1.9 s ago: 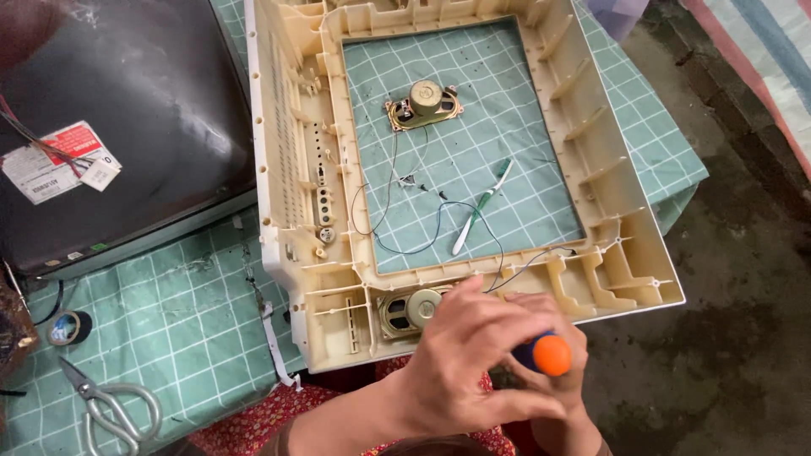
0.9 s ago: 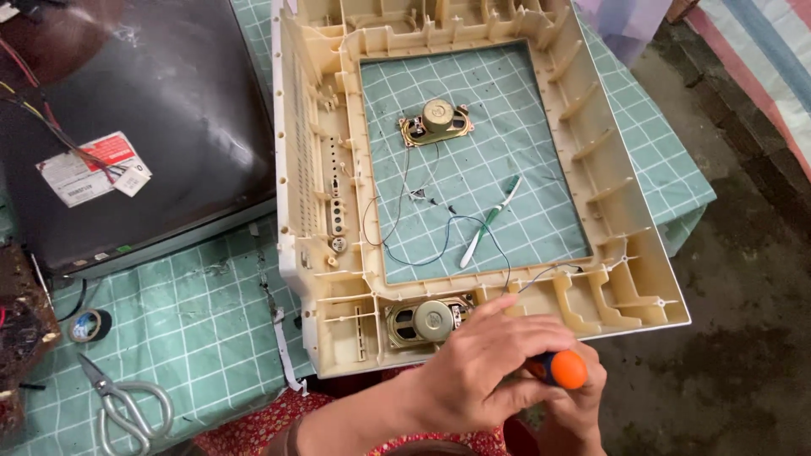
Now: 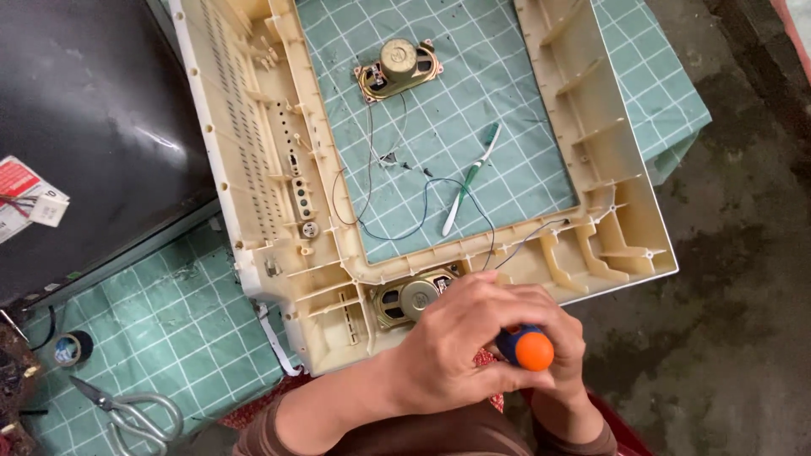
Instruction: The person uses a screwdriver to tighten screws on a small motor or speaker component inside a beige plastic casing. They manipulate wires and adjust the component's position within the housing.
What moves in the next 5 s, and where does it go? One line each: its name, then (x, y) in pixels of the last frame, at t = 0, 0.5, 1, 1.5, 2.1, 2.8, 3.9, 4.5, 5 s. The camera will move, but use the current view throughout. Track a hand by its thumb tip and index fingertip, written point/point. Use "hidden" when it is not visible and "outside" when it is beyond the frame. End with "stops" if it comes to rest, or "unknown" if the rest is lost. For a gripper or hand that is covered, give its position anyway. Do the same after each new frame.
blue and orange screwdriver: (509, 339) (510, 346) (498, 345) (503, 347) (495, 334) (513, 343) (519, 354) (510, 313) (511, 334)
left hand: (551, 382)/(550, 318) (534, 374)/(534, 320) (529, 377)/(528, 315) (525, 370)/(527, 322) (529, 368)/(517, 308) (532, 361)/(534, 319) (534, 363)/(542, 330) (526, 331)/(540, 290) (528, 353)/(549, 324)
right hand: (510, 356)/(504, 312) (512, 365)/(499, 324) (506, 371)/(491, 312) (511, 376)/(504, 322) (510, 370)/(492, 310) (515, 362)/(501, 325) (520, 363)/(500, 323) (500, 327)/(500, 290) (507, 354)/(502, 310)

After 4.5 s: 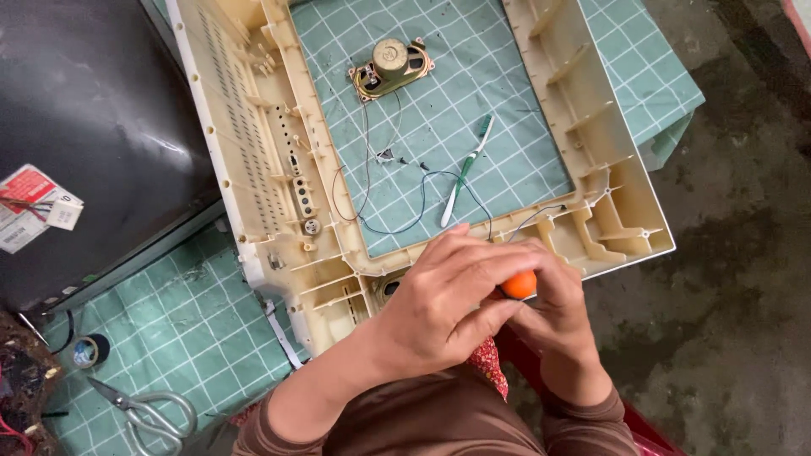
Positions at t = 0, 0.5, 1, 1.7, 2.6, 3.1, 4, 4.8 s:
blue and orange screwdriver: (506, 285) (508, 307) (509, 317) (509, 336) (518, 348) (505, 334) (512, 340) (516, 341)
left hand: (520, 299)/(531, 259) (524, 322)/(542, 291) (527, 338)/(539, 298) (531, 363)/(543, 314) (542, 360)/(549, 323) (526, 355)/(530, 306) (540, 368)/(541, 315) (536, 357)/(540, 317)
right hand: (497, 301)/(497, 267) (505, 327)/(500, 288) (508, 339)/(512, 287) (520, 362)/(498, 296) (514, 366)/(499, 317) (504, 356)/(486, 298) (510, 332)/(490, 293) (519, 328)/(500, 304)

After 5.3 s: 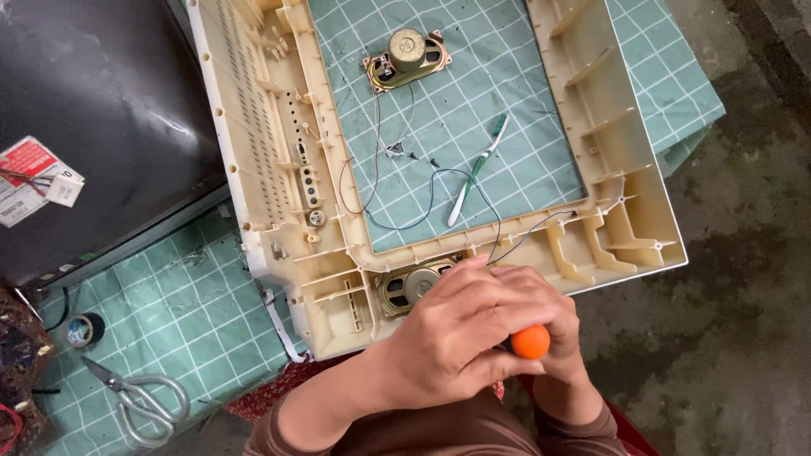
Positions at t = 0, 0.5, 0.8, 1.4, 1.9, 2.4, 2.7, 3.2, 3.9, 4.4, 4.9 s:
left hand: (537, 365)/(546, 313) (546, 366)/(540, 310) (537, 358)/(542, 312) (531, 361)/(533, 307) (539, 360)/(533, 300) (525, 355)/(541, 305) (545, 362)/(535, 311) (545, 370)/(545, 312) (540, 360)/(542, 314) (540, 374)/(544, 315) (548, 382)/(547, 320)
right hand: (516, 342)/(497, 309) (520, 360)/(499, 317) (520, 363)/(503, 309) (508, 349)/(500, 307) (515, 361)/(501, 310) (515, 349)/(508, 299) (528, 364)/(502, 308) (516, 359)/(501, 314) (514, 371)/(492, 313) (516, 367)/(492, 310) (519, 367)/(505, 312)

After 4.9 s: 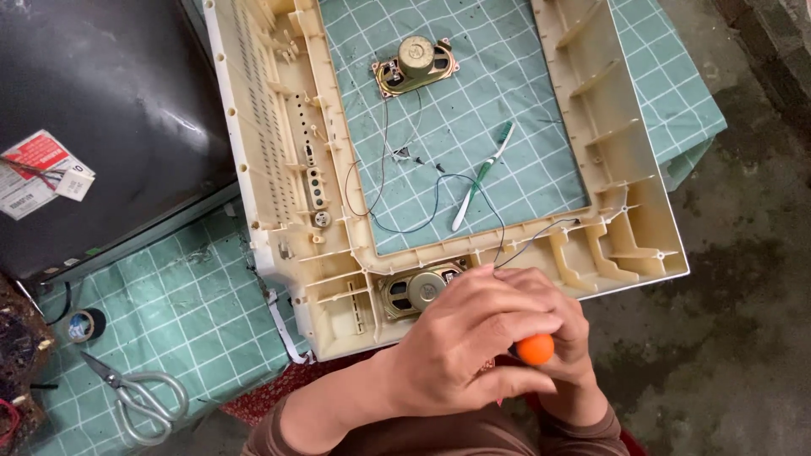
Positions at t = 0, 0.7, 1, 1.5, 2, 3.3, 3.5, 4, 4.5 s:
left hand: (553, 384)/(553, 323) (550, 381)/(545, 327) (544, 364)/(543, 318) (554, 377)/(545, 321) (548, 378)/(556, 308) (547, 365)/(538, 314) (542, 361)/(556, 311) (543, 361)/(538, 312) (558, 364)/(533, 318)
right hand: (523, 370)/(509, 315) (528, 363)/(511, 316) (512, 357)/(497, 316) (527, 360)/(512, 311) (524, 365)/(514, 318) (530, 372)/(503, 317) (529, 373)/(505, 319) (522, 366)/(507, 309) (530, 356)/(506, 312)

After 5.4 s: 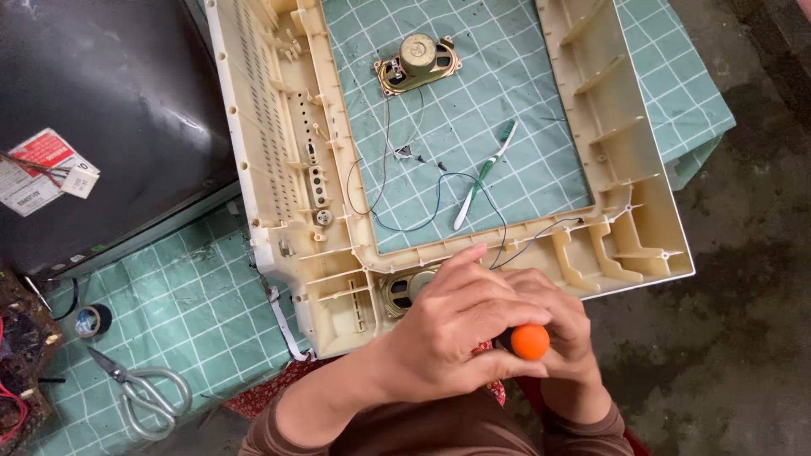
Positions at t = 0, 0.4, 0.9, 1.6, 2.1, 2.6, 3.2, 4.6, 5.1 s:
blue and orange screwdriver: (509, 338) (511, 332) (512, 333) (517, 333) (509, 327) (507, 323) (519, 334) (594, 286) (581, 288)
left hand: (545, 370)/(543, 318) (557, 358)/(547, 300) (546, 360)/(550, 302) (549, 357)/(546, 300) (547, 359)/(542, 294) (551, 360)/(534, 293) (554, 365)/(550, 301) (424, 171)/(429, 173) (420, 176)/(443, 172)
right hand: (525, 372)/(505, 307) (522, 359)/(504, 307) (520, 356)/(519, 305) (518, 362)/(515, 305) (517, 356)/(501, 299) (523, 339)/(506, 297) (502, 348)/(504, 314) (621, 312)/(639, 262) (611, 306)/(621, 258)

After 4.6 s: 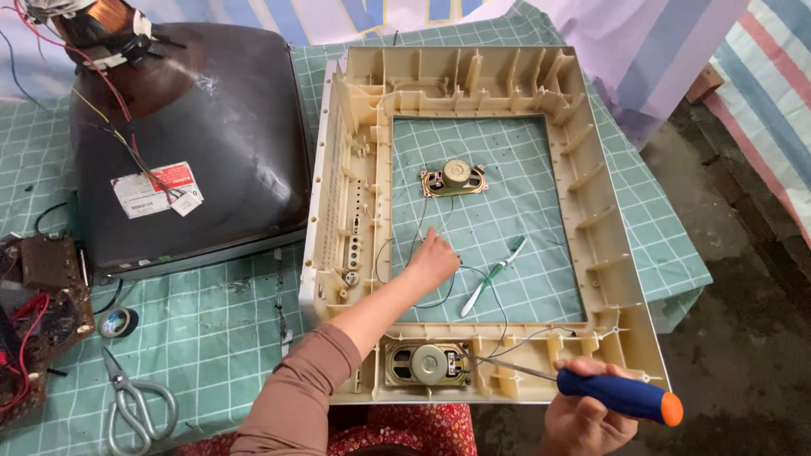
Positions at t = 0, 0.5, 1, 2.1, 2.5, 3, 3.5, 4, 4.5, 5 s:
blue and orange screwdriver: (573, 383) (562, 383) (546, 392) (490, 433) (496, 436) (500, 431) (500, 425) (514, 414) (453, 394) (402, 374)
small dark screw: hidden hidden hidden (324, 416) (330, 417) (334, 416) (342, 415) (361, 393) hidden hidden
left hand: (439, 262)/(443, 266) (437, 263)/(457, 264) (356, 364)/(364, 354) (325, 407)/(334, 396) (330, 405)/(338, 396) (336, 405)/(344, 395) (348, 407)/(349, 397) (372, 393)/(374, 377) (384, 351)/(374, 357) (392, 342)/(388, 341)
right hand: (594, 408)/(613, 369) (585, 402)/(599, 364) (583, 412)/(598, 391) (525, 452)/(542, 426) (529, 455)/(546, 429) (533, 452)/(551, 427) (530, 441)/(550, 419) (544, 427)/(567, 409) (452, 404)/(468, 384) (384, 380)/(389, 364)

